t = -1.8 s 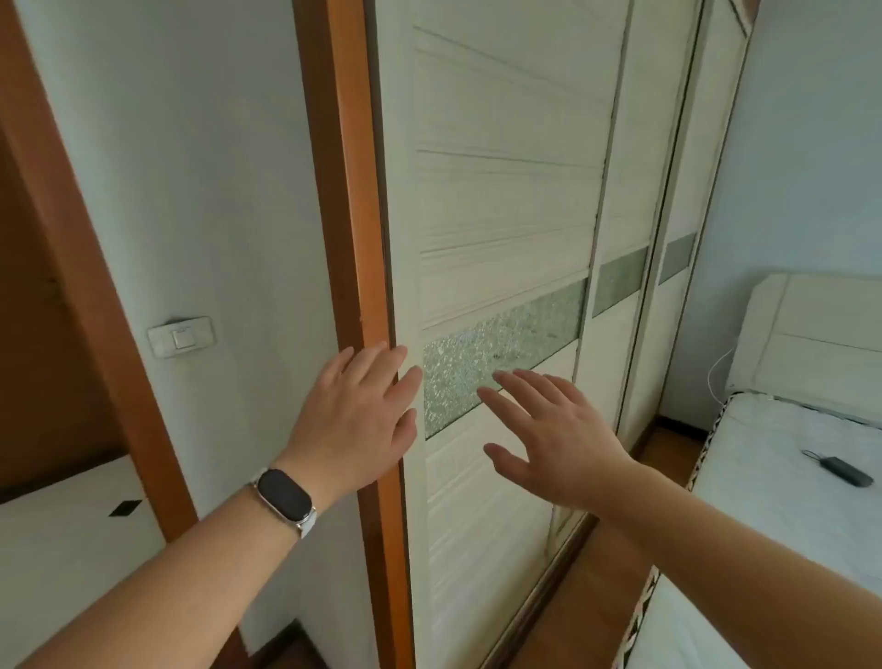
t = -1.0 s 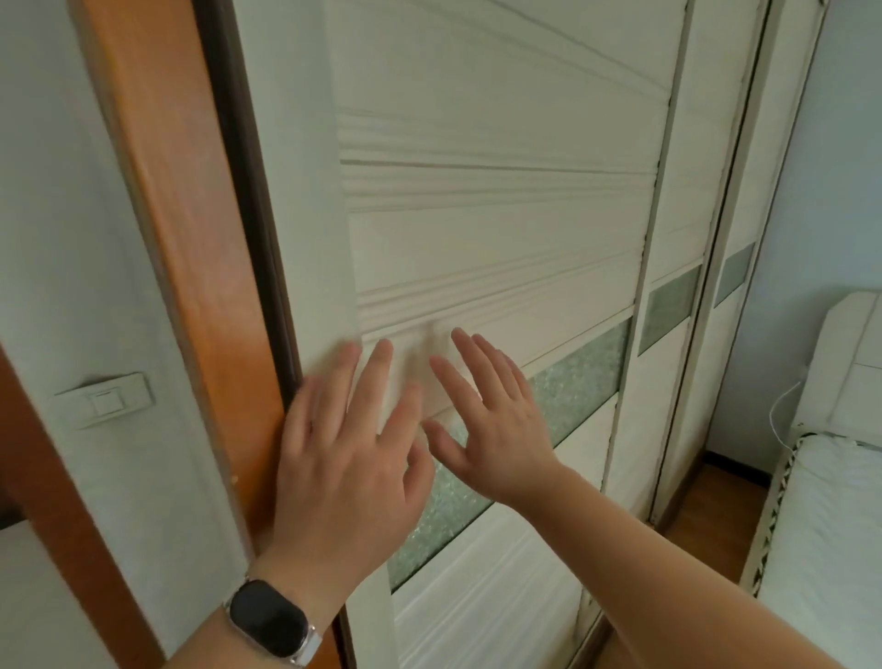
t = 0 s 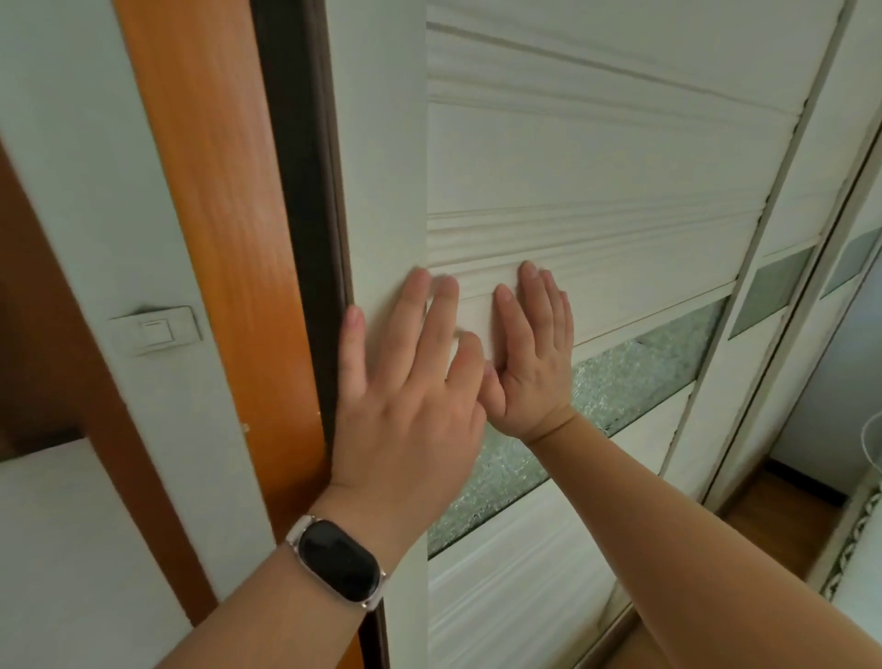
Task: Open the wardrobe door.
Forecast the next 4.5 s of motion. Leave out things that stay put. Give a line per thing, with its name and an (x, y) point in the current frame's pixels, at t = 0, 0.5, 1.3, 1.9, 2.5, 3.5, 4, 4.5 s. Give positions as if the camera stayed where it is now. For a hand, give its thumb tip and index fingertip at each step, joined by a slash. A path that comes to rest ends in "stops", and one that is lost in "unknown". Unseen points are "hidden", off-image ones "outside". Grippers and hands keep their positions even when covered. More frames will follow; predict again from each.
white sliding wardrobe door: (558, 310) (617, 292) (693, 271) (704, 251) (725, 251) (779, 237) (788, 238) (699, 567)
left hand: (473, 363)/(456, 344) (526, 337)/(517, 305) (604, 316)/(620, 275) (650, 303)/(660, 277) (686, 291)/(698, 269) (752, 267)/(752, 252) (754, 270)/(757, 256) (679, 331)/(677, 307)
right hand: (482, 340)/(501, 275) (536, 325)/(551, 265) (621, 303)/(636, 254) (646, 286)/(658, 247) (683, 273)/(692, 240) (744, 254)/(752, 226) (751, 251)/(760, 225) (743, 301)/(747, 278)

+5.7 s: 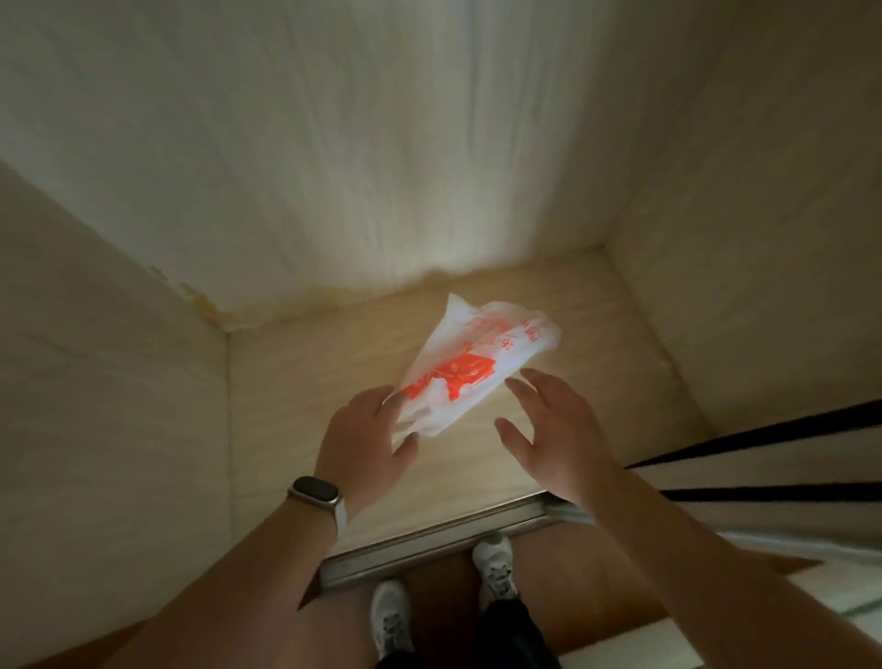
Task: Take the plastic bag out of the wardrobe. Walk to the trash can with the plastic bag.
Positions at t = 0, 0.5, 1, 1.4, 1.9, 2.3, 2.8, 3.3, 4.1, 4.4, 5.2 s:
white plastic bag with red print: (471, 361) (471, 361) (469, 368) (450, 370) (376, 394) (293, 408) (144, 630) outside hidden hidden hidden
left hand: (413, 437)/(405, 401) (417, 430)/(391, 384) (401, 438)/(398, 420) (385, 428)/(384, 401) (285, 452)/(294, 397) (155, 526)/(121, 481) outside unknown
right hand: (500, 420)/(510, 386) (458, 398)/(464, 372) (447, 407)/(452, 382) (428, 405)/(435, 376) (337, 441)/(349, 385) (221, 503)/(223, 414) outside unknown

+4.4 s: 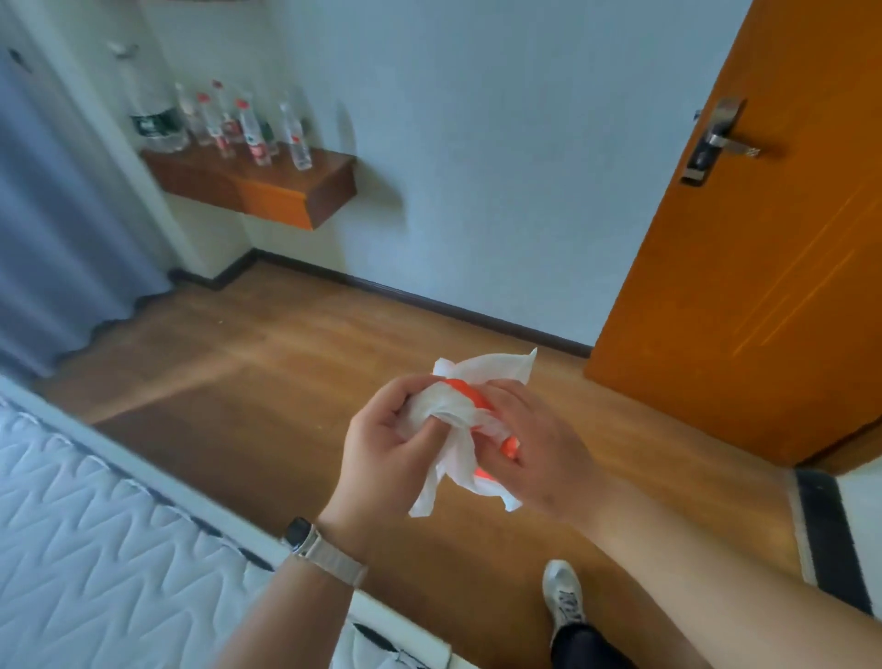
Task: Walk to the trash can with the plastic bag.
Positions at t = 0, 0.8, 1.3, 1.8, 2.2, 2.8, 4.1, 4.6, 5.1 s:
white plastic bag with red print: (462, 421) (544, 209) (515, 179) (376, 128) (320, 127) (274, 97) (39, 113) (21, 109) outside
left hand: (443, 417)/(447, 386) (504, 244)/(503, 223) (478, 208)/(475, 191) (362, 165)/(359, 146) (307, 158)/(304, 141) (253, 109)/(251, 95) (24, 119)/(20, 114) outside outside
right hand: (464, 433)/(465, 392) (513, 259)/(498, 242) (488, 231)/(478, 212) (378, 184)/(373, 168) (326, 172)/(321, 162) (273, 128)/(263, 120) (56, 142)/(46, 138) (29, 128)/(17, 126) outside

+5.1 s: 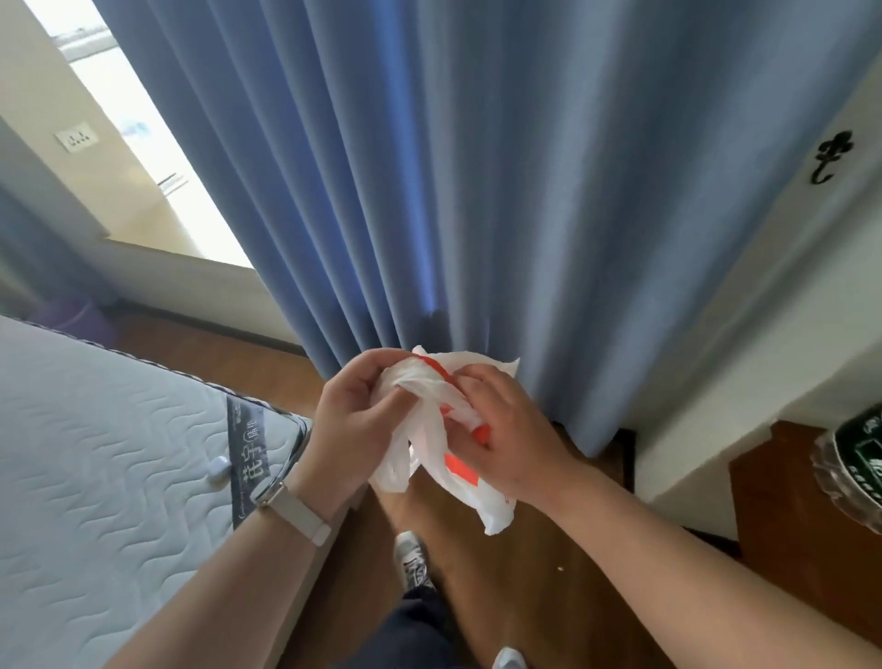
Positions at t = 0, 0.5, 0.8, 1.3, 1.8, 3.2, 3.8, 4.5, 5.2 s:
white plastic bag with red print: (438, 425) (300, 288) (235, 259) (201, 209) (161, 185) outside outside outside outside
left hand: (413, 387)/(420, 362) (267, 254)/(274, 240) (199, 223)/(208, 216) (165, 183)/(168, 183) (127, 165)/(121, 160) outside outside outside outside
right hand: (438, 420)/(440, 386) (301, 286)/(304, 266) (247, 261)/(241, 238) (205, 214)/(200, 201) (160, 185)/(150, 178) outside outside outside outside

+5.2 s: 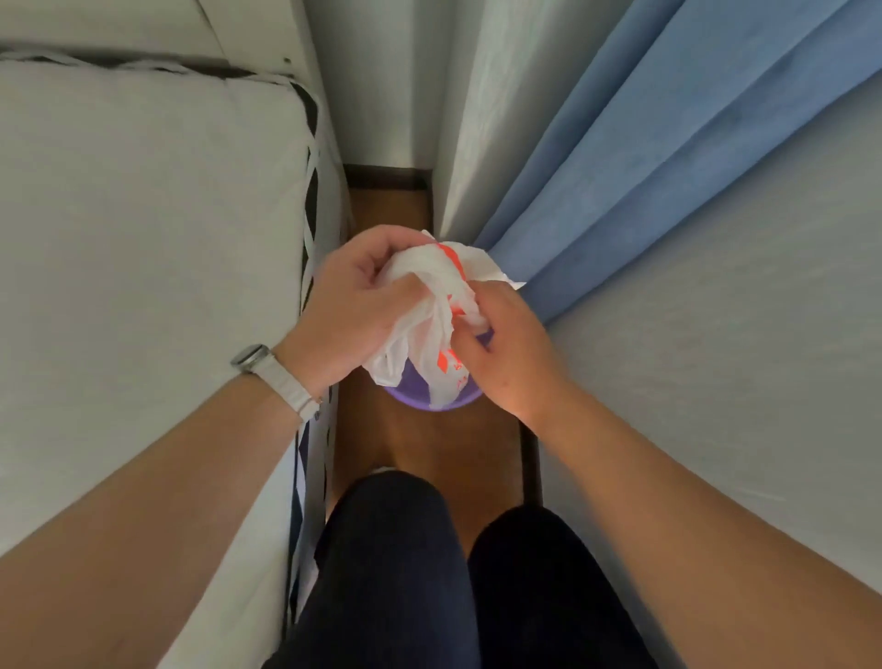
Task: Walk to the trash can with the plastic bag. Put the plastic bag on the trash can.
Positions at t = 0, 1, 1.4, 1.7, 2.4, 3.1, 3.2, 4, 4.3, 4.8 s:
white plastic bag with red print: (434, 310) (448, 349) (450, 356) (445, 351) (449, 366) (456, 363) (457, 362) (449, 352) (453, 354) (446, 356)
left hand: (434, 283)/(437, 249) (454, 349)/(459, 335) (475, 365)/(477, 338) (464, 337)/(465, 330) (461, 350)/(442, 342) (448, 309)/(438, 310) (450, 308)/(447, 308) (436, 314)/(425, 312) (419, 304)/(412, 300) (454, 354)/(456, 349)
right hand: (444, 307)/(447, 280) (467, 354)/(465, 339) (473, 353)/(474, 360) (484, 347)/(486, 352) (468, 371)/(473, 374) (500, 408)/(504, 358) (494, 394)/(497, 351) (494, 372)/(491, 364) (509, 391)/(511, 388) (476, 370)/(478, 357)

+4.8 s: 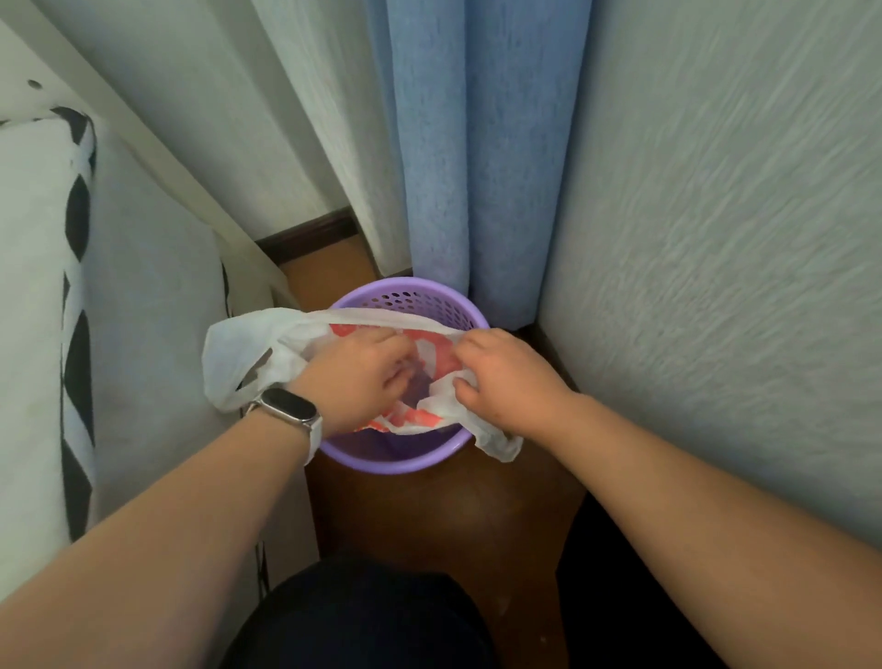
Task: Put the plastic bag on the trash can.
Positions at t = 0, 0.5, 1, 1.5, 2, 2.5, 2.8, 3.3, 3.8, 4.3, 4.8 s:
white plastic bag with red print: (400, 375) (382, 352) (397, 343) (408, 358) (413, 350) (417, 349) (421, 351) (418, 354) (407, 381) (408, 396) (414, 338)
purple plastic trash can: (400, 379) (400, 379) (400, 379) (400, 379) (400, 379) (400, 379) (400, 379) (400, 379) (400, 379) (400, 379) (426, 404)
left hand: (408, 368)/(411, 359) (371, 338)/(371, 287) (385, 336)/(382, 281) (411, 351)/(411, 296) (370, 345)/(376, 308) (385, 346)/(390, 301) (397, 343)/(400, 295) (392, 341)/(384, 283) (395, 427)/(383, 415) (393, 490)/(383, 455) (394, 391)/(378, 405)
right hand: (452, 377)/(451, 359) (427, 368)/(439, 315) (485, 333)/(496, 325) (433, 321)/(461, 276) (485, 311)/(479, 303) (457, 311)/(450, 288) (442, 343)/(438, 306) (455, 344)/(448, 295) (441, 418)/(438, 403) (450, 496)/(445, 443) (456, 394)/(468, 386)

